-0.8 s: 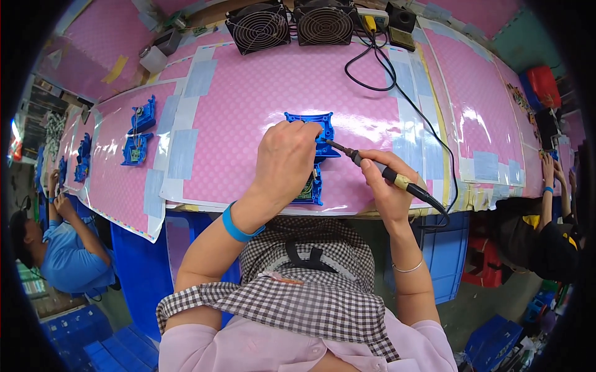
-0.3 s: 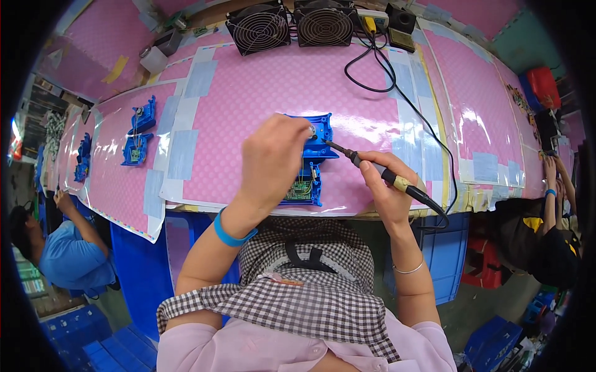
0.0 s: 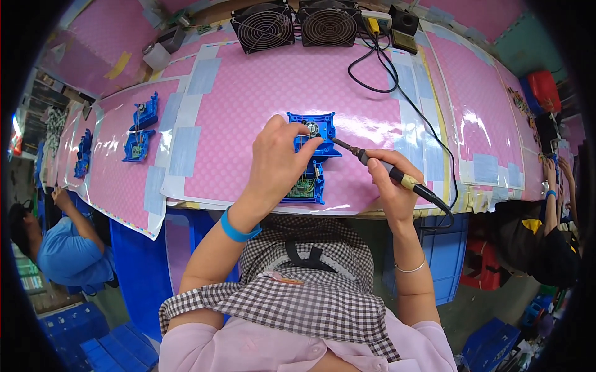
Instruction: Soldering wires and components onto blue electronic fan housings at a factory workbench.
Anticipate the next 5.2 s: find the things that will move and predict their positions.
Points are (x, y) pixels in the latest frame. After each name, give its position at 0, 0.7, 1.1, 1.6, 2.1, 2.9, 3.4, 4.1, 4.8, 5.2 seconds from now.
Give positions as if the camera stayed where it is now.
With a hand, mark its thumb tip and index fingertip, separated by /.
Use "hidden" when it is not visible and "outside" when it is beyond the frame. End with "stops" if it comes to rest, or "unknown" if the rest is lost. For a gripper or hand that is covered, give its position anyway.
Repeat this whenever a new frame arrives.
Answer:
soldering iron: (382, 166) (380, 169) (383, 170) (381, 173) (389, 175) (394, 170) (368, 170) (396, 168) (239, 159) (360, 143)
blue housing half with speaker: (313, 135) (313, 135) (313, 135) (313, 135) (313, 135) (313, 135) (313, 135) (313, 135) (226, 119) (172, 107)
blue housing half with circuit board: (304, 185) (304, 185) (304, 185) (304, 185) (304, 185) (304, 185) (304, 185) (304, 185) (219, 165) (158, 142)
left hand: (312, 137)/(305, 131) (314, 146)/(313, 142) (316, 145)/(314, 141) (316, 146)/(315, 140) (317, 145)/(314, 138) (314, 141)/(311, 137) (300, 143)/(300, 136) (304, 142)/(302, 137) (172, 189)/(184, 198) (166, 166)/(172, 154)
right hand: (372, 160)/(370, 150) (369, 161)/(367, 152) (370, 163)/(369, 154) (369, 165)/(368, 156) (376, 170)/(376, 161) (387, 165)/(387, 154) (353, 165)/(354, 155) (389, 167)/(390, 153) (228, 180)/(230, 156) (318, 150)/(344, 151)

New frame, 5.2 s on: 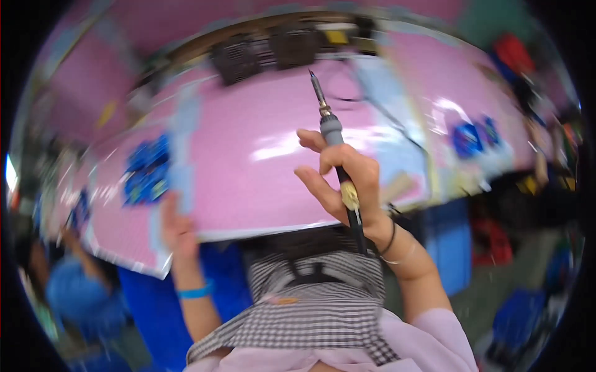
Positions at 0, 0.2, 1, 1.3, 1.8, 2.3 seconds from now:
soldering iron: (338, 156) (455, 152) (493, 138) (490, 145) (356, 199) (337, 159)
blue housing half with speaker: (467, 140) (467, 140) (311, 154) (301, 147) (294, 145) (294, 145)
blue housing half with circuit board: (490, 132) (490, 132) (500, 129) (492, 134) (318, 190) (296, 199)
left hand: (164, 208)/(168, 195) (145, 208)/(146, 196) (292, 178)/(287, 159) (293, 162)/(283, 157) (252, 174)/(249, 183) (283, 203)/(270, 212)
right hand: (301, 170)/(325, 167) (429, 140)/(443, 147) (481, 126)/(488, 131) (488, 141)/(488, 141) (341, 212)/(350, 212) (329, 169)/(335, 171)

